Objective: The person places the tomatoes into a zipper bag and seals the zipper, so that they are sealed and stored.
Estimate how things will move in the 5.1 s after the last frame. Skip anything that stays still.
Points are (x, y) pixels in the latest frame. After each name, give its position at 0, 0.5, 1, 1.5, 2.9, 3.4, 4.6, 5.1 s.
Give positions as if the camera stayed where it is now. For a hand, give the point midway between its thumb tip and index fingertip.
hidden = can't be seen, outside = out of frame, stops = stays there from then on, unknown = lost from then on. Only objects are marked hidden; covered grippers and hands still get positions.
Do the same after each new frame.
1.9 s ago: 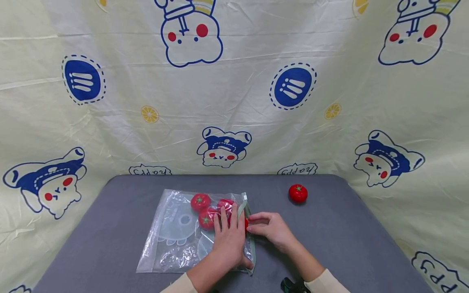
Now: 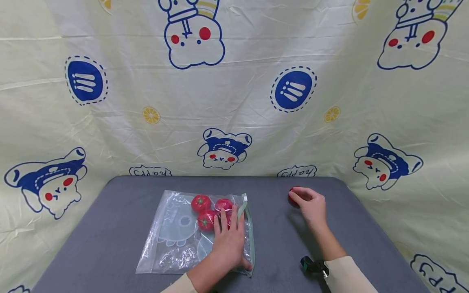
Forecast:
red tomato: (295, 196) (296, 196) (298, 196) (297, 196) (297, 198) (292, 204) (279, 214) (273, 220)
right hand: (297, 190) (306, 186) (307, 189) (305, 192) (304, 196) (298, 201) (287, 211) (282, 217)

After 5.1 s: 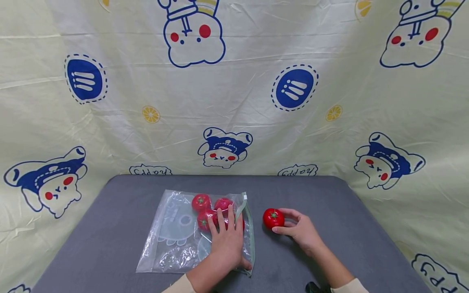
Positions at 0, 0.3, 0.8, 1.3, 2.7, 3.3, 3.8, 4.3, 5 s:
red tomato: (273, 219) (270, 222) (265, 226) (259, 230) (248, 227) (244, 226) (237, 223) hidden hidden
right hand: (283, 217) (280, 220) (275, 223) (269, 226) (260, 225) (256, 224) (257, 221) (258, 219) (264, 222)

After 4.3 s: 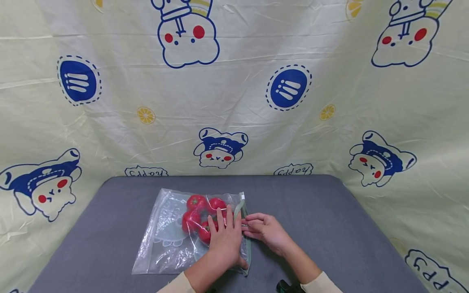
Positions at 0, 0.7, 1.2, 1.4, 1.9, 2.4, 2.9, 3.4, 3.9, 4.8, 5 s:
clear zipper bag: (193, 232) (193, 232) (193, 231) (193, 232) (194, 231) (194, 231) (194, 229) (199, 230) (203, 231) stops
right hand: (254, 219) (261, 221) (262, 235) (261, 241) (257, 259) stops

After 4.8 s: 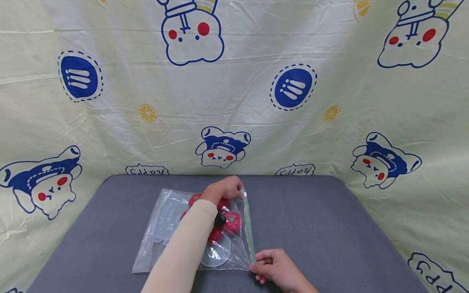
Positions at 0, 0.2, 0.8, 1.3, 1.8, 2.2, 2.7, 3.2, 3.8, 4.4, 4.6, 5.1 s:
clear zipper bag: (207, 232) (208, 233) (214, 234) (221, 237) (227, 236) (232, 233) (233, 229) (234, 227) (231, 223) stops
red tomato: (214, 233) (215, 233) (223, 236) (226, 247) (241, 257) (254, 252) (257, 241) (258, 239) (256, 236) stops
red tomato: (232, 223) (232, 222) (237, 219) (238, 229) (243, 233) (247, 228) (246, 221) (244, 220) (242, 219) stops
left hand: (251, 196) (248, 195) (241, 189) (231, 187) (226, 187) (222, 187) (217, 186) (214, 186) (209, 178) stops
right hand: (257, 263) (259, 263) (279, 251) (291, 231) (291, 211) (286, 194) (277, 181) (274, 177) (271, 175) stops

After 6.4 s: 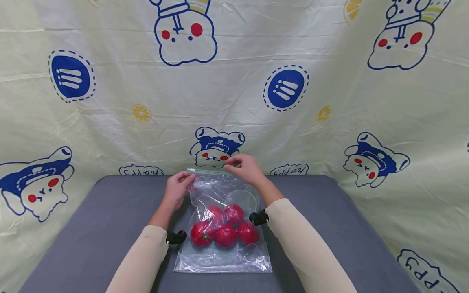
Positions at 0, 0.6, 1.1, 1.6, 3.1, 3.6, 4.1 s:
right hand: (234, 166) (216, 166) (205, 168) (202, 172) (207, 172) (210, 173) (215, 174)

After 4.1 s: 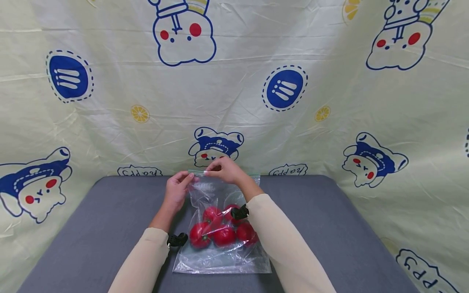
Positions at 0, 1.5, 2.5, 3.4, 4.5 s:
right hand: (214, 174) (228, 176) (237, 176) (244, 176) (250, 174)

